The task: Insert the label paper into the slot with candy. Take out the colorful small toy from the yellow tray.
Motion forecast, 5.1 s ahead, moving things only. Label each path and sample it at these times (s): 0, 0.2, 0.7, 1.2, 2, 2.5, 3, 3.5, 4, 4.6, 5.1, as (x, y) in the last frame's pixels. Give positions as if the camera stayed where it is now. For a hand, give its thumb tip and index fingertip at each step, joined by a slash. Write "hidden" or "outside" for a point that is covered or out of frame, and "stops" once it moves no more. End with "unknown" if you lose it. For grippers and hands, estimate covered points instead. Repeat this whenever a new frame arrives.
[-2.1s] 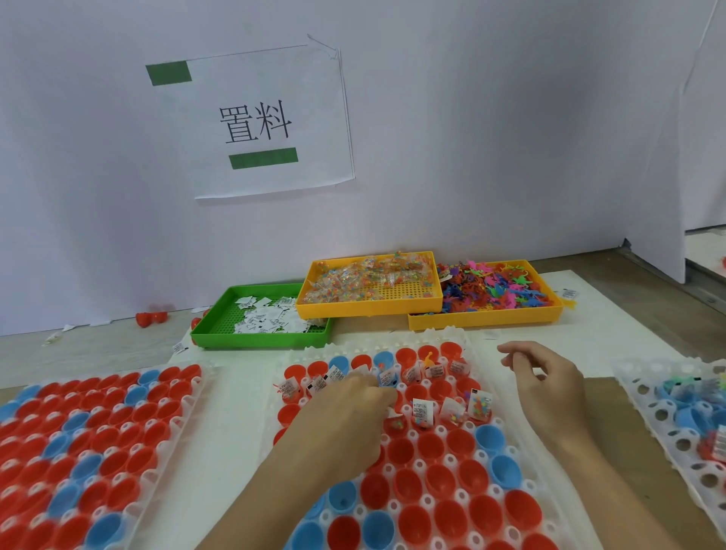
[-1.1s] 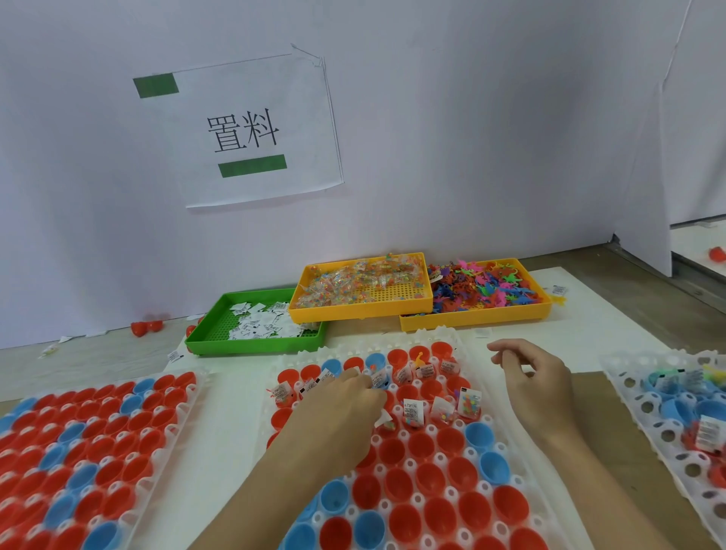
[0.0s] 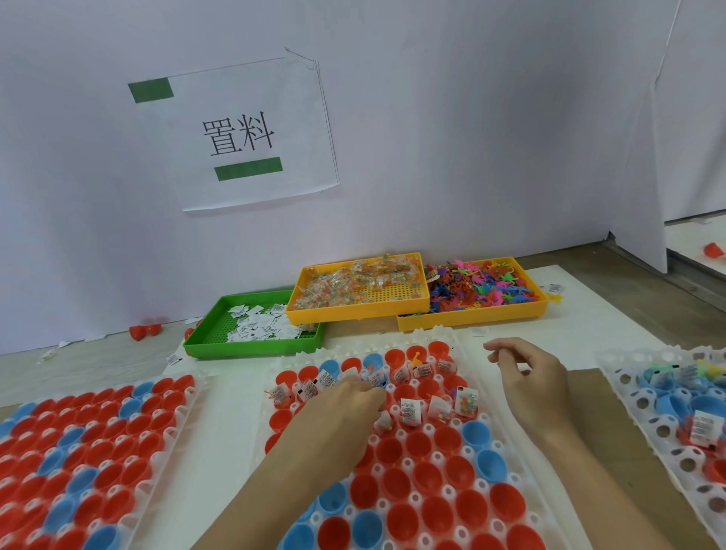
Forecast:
small red toy: hidden hidden hidden hidden hidden hidden (480, 300) (389, 370) (346, 400) (351, 424) (354, 422)
left hand: (370, 398)/(382, 402) (383, 389)/(389, 386) (393, 399)/(393, 390) (249, 381)/(254, 367) (234, 375)/(252, 364) (240, 371)/(258, 365) (241, 373)/(261, 367) (245, 371)/(265, 368) stops
right hand: (505, 350)/(485, 346) (505, 350)/(485, 346) (504, 350)/(484, 348) (505, 351)/(485, 347) (501, 288)/(485, 285) (490, 291)/(493, 287) (470, 284)/(469, 280) (390, 376)/(383, 360) (349, 391)/(336, 392) (352, 413)/(343, 412) (348, 413)/(337, 412)

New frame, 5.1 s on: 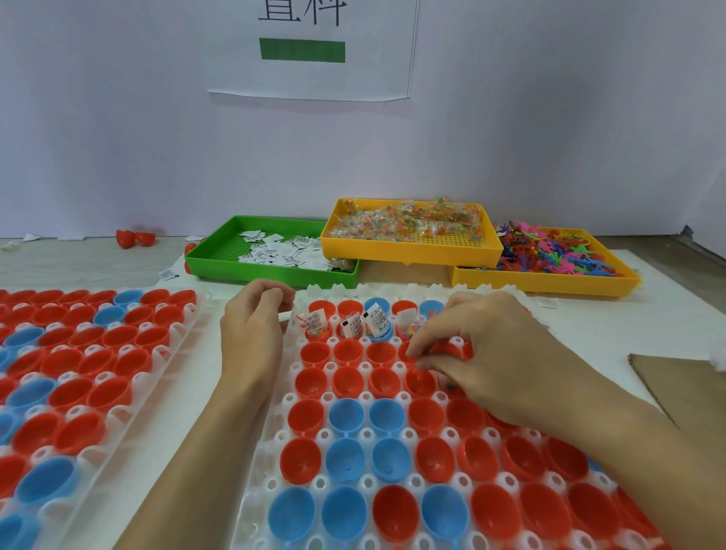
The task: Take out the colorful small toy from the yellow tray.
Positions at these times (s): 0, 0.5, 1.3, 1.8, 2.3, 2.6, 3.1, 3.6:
clear candy packet: hidden hidden hidden hidden (428, 232) (431, 203) (455, 297) (427, 369)
right hand: (411, 362)/(399, 358) (410, 360)/(390, 355) (443, 288)/(422, 293) (421, 213)/(424, 209) (424, 233)/(425, 227) (423, 199)/(427, 192) (456, 293)/(454, 291) (426, 363)/(426, 365)

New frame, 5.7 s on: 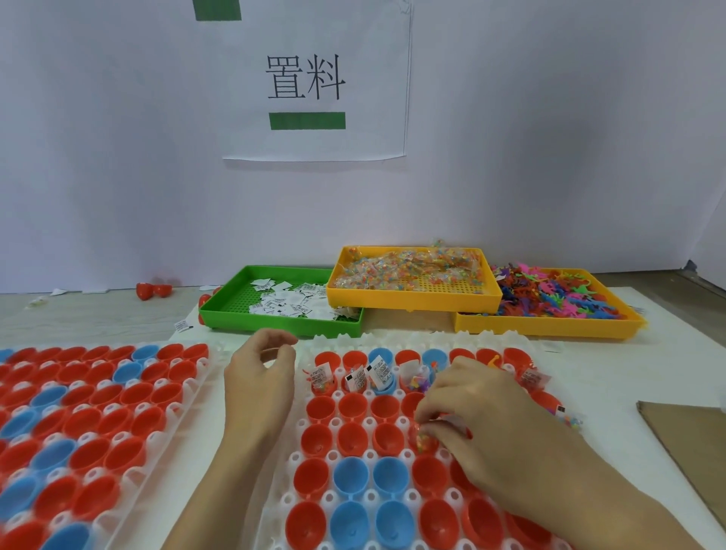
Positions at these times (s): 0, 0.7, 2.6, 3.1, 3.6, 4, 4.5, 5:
white label paper with black mark: hidden hidden hidden (414, 367) (417, 375) (419, 385) (424, 422) (421, 425)

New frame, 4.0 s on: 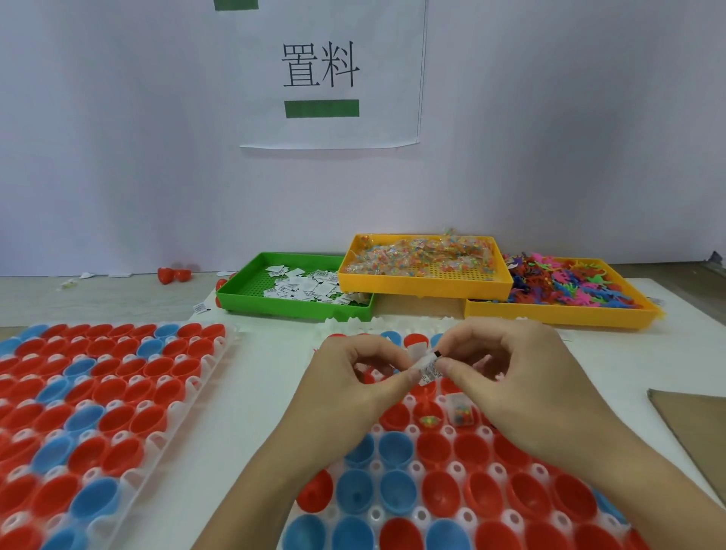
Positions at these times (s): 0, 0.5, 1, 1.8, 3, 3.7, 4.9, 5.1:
white label paper with black mark: (427, 365) (430, 401) (428, 405) (428, 410) (438, 407) (435, 403) stops
left hand: (423, 370)/(421, 375) (408, 381)/(427, 385) (424, 397)/(427, 406) (421, 403)/(431, 400) (433, 416)/(439, 395) (439, 396)/(440, 382) (274, 341)/(305, 347) (276, 346)/(306, 354)
right hand: (434, 362)/(430, 366) (440, 389)/(429, 403) (429, 396)/(418, 399) (426, 400)/(414, 398) (442, 380)/(414, 374) (441, 376)/(412, 370) (593, 294)/(578, 289) (567, 284)/(568, 277)

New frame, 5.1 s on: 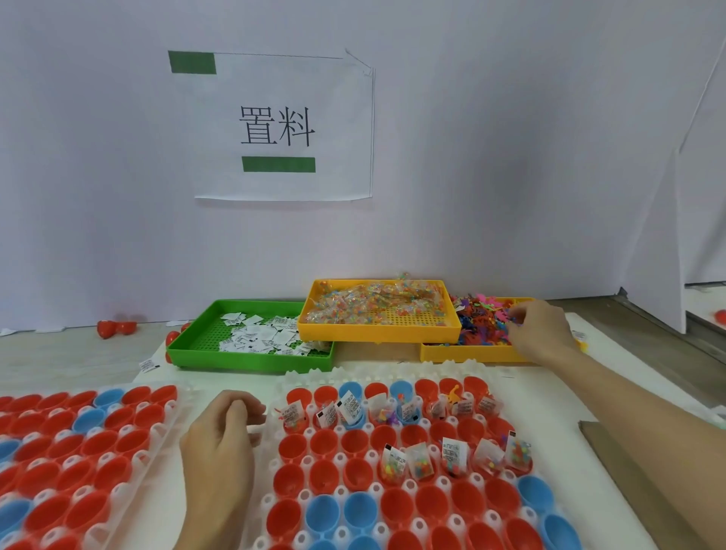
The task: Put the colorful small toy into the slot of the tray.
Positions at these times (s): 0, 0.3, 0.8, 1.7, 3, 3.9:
green toy dinosaur: hidden hidden (507, 315) (401, 401) (286, 394) (323, 431)
blue toy dinosaur: hidden hidden hidden (417, 411) (368, 460) (361, 466)
left hand: (235, 407)/(267, 415) (238, 405)/(268, 411) (238, 410)/(267, 412) (249, 401)/(269, 407) (285, 402)/(314, 412) (327, 436)/(332, 427)
right hand: (508, 324)/(508, 316) (497, 329)/(497, 330) (510, 303)/(512, 301) (408, 395)/(404, 394) (369, 450)/(352, 447) (364, 448)/(341, 440)

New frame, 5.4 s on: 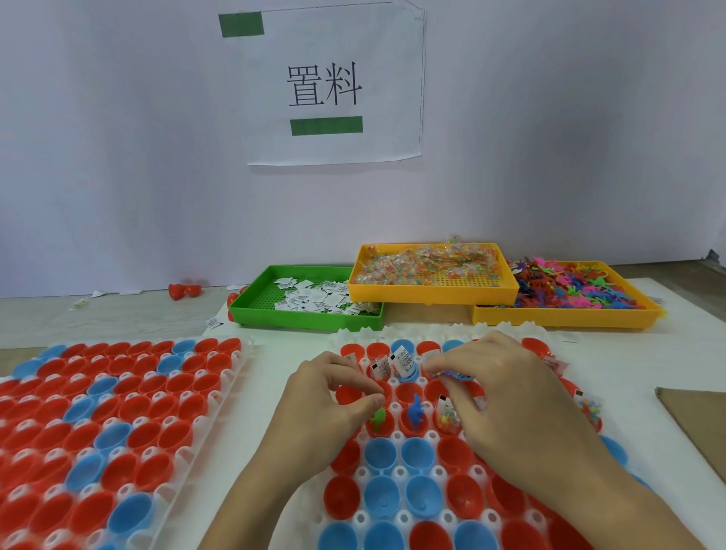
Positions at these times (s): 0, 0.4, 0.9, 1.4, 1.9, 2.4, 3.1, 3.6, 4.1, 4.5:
small clear candy packet: hidden hidden hidden (431, 278) (439, 262) (424, 316) (418, 385) (422, 407) (416, 418) (412, 417)
left hand: (385, 390)/(387, 390) (324, 351)/(339, 351) (302, 358)/(323, 360) (301, 361)/(322, 358) (301, 362)/(323, 363) (302, 362)/(323, 363) (303, 363)/(327, 363) stops
right hand: (442, 378)/(418, 364) (449, 370)/(427, 359) (452, 268)/(439, 265) (430, 284)/(428, 279) (437, 261)/(439, 255) (423, 313)/(414, 298) (418, 390)/(415, 390) (420, 403)/(408, 400) (410, 416)/(394, 412) (406, 413)/(394, 412)

